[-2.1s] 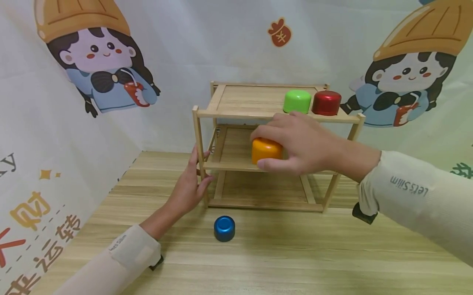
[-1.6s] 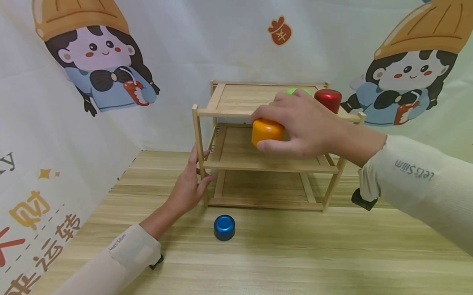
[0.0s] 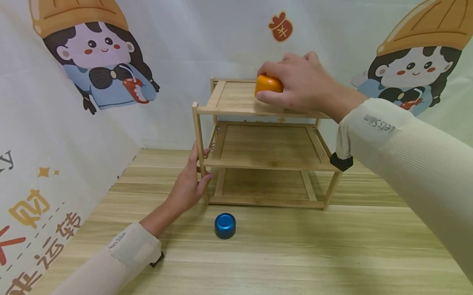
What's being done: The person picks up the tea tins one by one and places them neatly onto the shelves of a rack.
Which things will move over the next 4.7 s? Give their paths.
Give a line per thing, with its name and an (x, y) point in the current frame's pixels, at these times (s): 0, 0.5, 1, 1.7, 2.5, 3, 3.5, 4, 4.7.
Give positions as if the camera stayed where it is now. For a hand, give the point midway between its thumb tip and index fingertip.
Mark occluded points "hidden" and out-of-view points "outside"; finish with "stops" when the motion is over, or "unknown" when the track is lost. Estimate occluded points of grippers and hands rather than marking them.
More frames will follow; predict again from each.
orange tea tin: (269, 87) (269, 91) (268, 95) stops
right hand: (251, 91) (252, 96) (252, 100) (253, 91) (242, 120) (231, 159) (221, 187) (216, 203) (215, 218)

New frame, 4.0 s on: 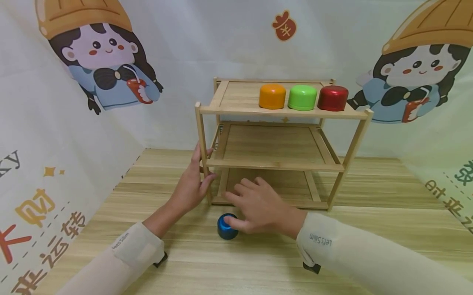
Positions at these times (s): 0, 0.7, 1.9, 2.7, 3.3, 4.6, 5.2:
blue tea tin: (228, 226) (228, 227) (227, 227) (235, 219) (231, 201) (238, 132) (237, 105)
right hand: (219, 203) (218, 218) (217, 221) (222, 211) (219, 196) (224, 132) (223, 106)

